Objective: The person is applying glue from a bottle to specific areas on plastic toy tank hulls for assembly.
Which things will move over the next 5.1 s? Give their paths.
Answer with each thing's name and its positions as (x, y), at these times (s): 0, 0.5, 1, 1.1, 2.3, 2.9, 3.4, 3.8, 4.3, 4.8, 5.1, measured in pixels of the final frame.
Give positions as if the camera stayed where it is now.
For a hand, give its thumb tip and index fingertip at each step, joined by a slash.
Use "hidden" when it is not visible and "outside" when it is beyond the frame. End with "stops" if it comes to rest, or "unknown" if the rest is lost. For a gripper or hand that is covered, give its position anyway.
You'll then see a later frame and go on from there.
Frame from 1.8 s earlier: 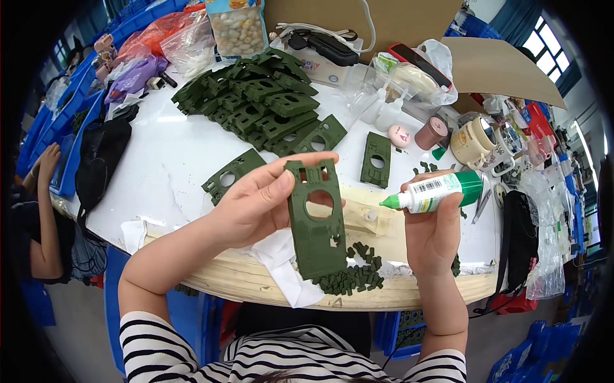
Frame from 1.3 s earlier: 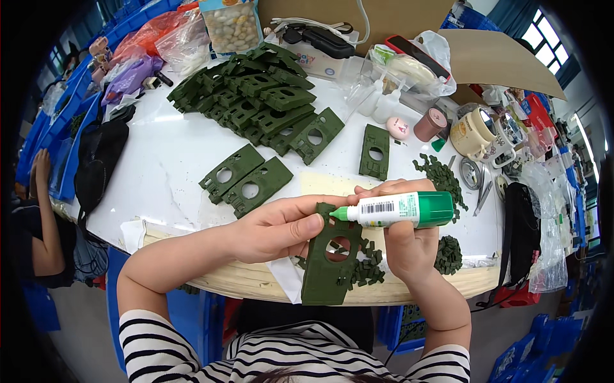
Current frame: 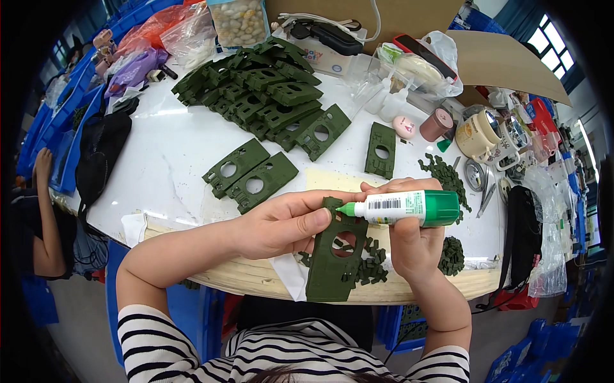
white and green glue bottle: (406, 208) (406, 210) (404, 212) (404, 212) (424, 199) (426, 199) (421, 203) (428, 198) (455, 191) (456, 189) (456, 186)
green plastic tank hull: (337, 251) (335, 250) (335, 250) (335, 250) (333, 243) (333, 242) (333, 241) (334, 241) (193, 121) (200, 150) (215, 142)
left hand: (327, 209)/(359, 200) (328, 205)/(362, 199) (326, 206)/(361, 200) (327, 207)/(360, 200) (320, 195)/(355, 189) (322, 193)/(356, 189) (321, 190)/(359, 186) (321, 191)/(356, 186) (149, 142)/(162, 107) (196, 166)/(182, 147) (222, 157)/(213, 136)
right hand: (412, 227)/(395, 189) (399, 233)/(392, 191) (394, 232)/(389, 193) (394, 232)/(388, 193) (422, 214)/(411, 182) (426, 215)/(414, 183) (421, 217)/(408, 186) (433, 213)/(416, 179) (485, 201)/(446, 172) (484, 198)/(452, 171) (481, 199)/(454, 165)

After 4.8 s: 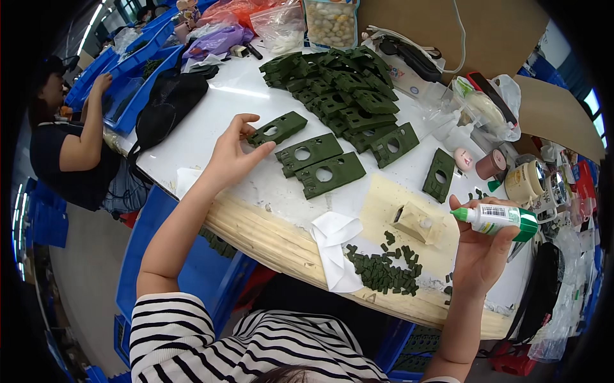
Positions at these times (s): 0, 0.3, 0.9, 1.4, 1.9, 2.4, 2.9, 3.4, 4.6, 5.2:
white and green glue bottle: (498, 220) (499, 218) (500, 216) (501, 216) (501, 218) (504, 212) (512, 216) (484, 214) stops
green plastic tank hull: (277, 129) (300, 125) (285, 122) (241, 121) stops
green plastic tank hull: (309, 152) (309, 152) (309, 152) (309, 152) (293, 140) (255, 135) stops
green plastic tank hull: (331, 173) (331, 173) (331, 173) (351, 167) (320, 150) (271, 152) stops
green plastic tank hull: (394, 145) (394, 145) (394, 145) (394, 145) (394, 145) (394, 145) (411, 163) (411, 205) stops
left hand: (269, 143)/(258, 122) (301, 141)/(294, 120) (292, 132)/(281, 106) (354, 199)/(364, 173) (314, 174)/(335, 158) (378, 177)/(389, 144) (387, 181)/(410, 146) (378, 224)/(408, 179) (375, 226)/(408, 184) (374, 228)/(410, 186)
right hand: (519, 232)/(497, 204) (517, 233)/(500, 199) (517, 232)/(502, 197) (518, 232)/(502, 198) (518, 233)/(502, 200) (522, 225)/(508, 195) (527, 232)/(513, 196) (492, 222)/(479, 198) (476, 222)/(478, 197) (476, 222)/(476, 197)

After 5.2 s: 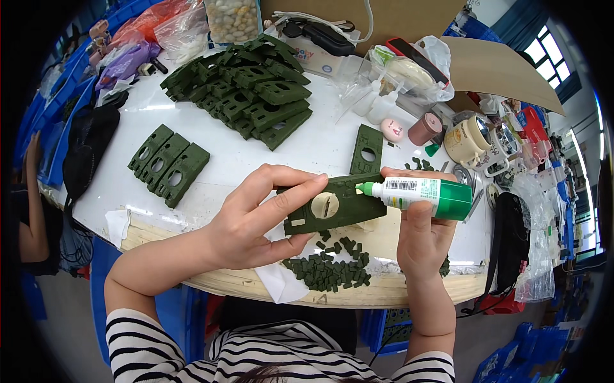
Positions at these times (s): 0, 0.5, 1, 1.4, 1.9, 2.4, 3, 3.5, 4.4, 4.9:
white and green glue bottle: (420, 194) (422, 195) (422, 196) (421, 196) (430, 184) (417, 202) (389, 217) (388, 218) stops
green plastic tank hull: (335, 203) (335, 204) (334, 202) (334, 202) (327, 192) (316, 240) (319, 255) stops
left hand: (301, 231)/(325, 180) (302, 231)/(323, 179) (301, 231)/(322, 178) (300, 231)/(322, 178) (300, 226)/(294, 144) (287, 201)/(329, 173) (308, 221)/(340, 199) stops
right hand: (415, 204)/(410, 174) (422, 204)/(413, 175) (420, 203)/(413, 178) (417, 202)/(412, 178) (449, 187)/(421, 168) (439, 217)/(402, 186) (379, 243)/(378, 194) (375, 242)/(373, 195) (381, 243)/(371, 197) (377, 242)/(368, 199)

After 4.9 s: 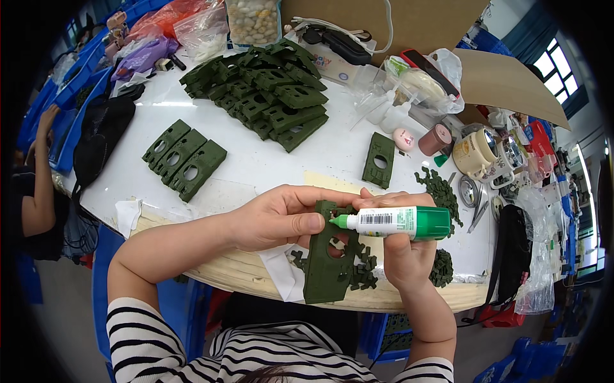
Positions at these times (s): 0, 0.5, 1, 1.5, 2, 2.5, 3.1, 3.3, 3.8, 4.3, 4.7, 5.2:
white and green glue bottle: (397, 222) (416, 212) (419, 212) (418, 212) (419, 215) (419, 215) (451, 198) (448, 203) (449, 203) (453, 202) (451, 191) (452, 190)
green plastic tank hull: (330, 253) (330, 253) (328, 252) (328, 252) (326, 249) (328, 249) (250, 183) (228, 200) (224, 185) stops
left hand: (323, 217)/(356, 203) (322, 217)/(355, 200) (318, 215)/(354, 198) (317, 216)/(353, 198) (317, 210)/(354, 194) (317, 211)/(353, 197) (236, 209)/(218, 155) (223, 220)/(202, 182) (221, 209)/(203, 176) (202, 93)/(186, 73) (309, 33)/(283, 28) (302, 53)/(283, 45)
right hand: (389, 243)/(382, 202) (426, 228)/(408, 194) (423, 223)/(414, 193) (425, 223)/(412, 194) (426, 229)/(410, 200) (428, 228)/(412, 196) (475, 205)/(445, 180) (473, 209)/(442, 185) (468, 212)/(442, 185) (477, 213)/(450, 181) (469, 201)/(451, 171) (469, 199)/(453, 171)

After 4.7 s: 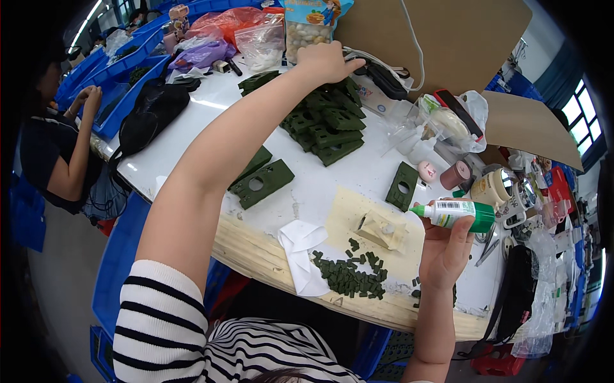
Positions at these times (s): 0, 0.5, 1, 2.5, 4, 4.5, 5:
white and green glue bottle: (459, 214) (460, 215) (459, 213) (442, 219) (441, 220) (440, 221) (451, 217)
green plastic tank hull: hidden hidden (350, 89) (370, 215) (369, 213) (369, 213) (365, 197)
left hand: (357, 65)/(334, 56) (348, 81)/(332, 72) (352, 90)/(342, 83) (347, 239)/(344, 198) (347, 238)/(343, 195) (347, 238)/(343, 195) (340, 194)/(354, 150)
right hand: (473, 224)/(461, 197) (474, 222)/(463, 198) (474, 220)/(464, 199) (447, 226)/(441, 203) (446, 227)/(439, 204) (443, 226)/(439, 205) (472, 224)/(448, 202)

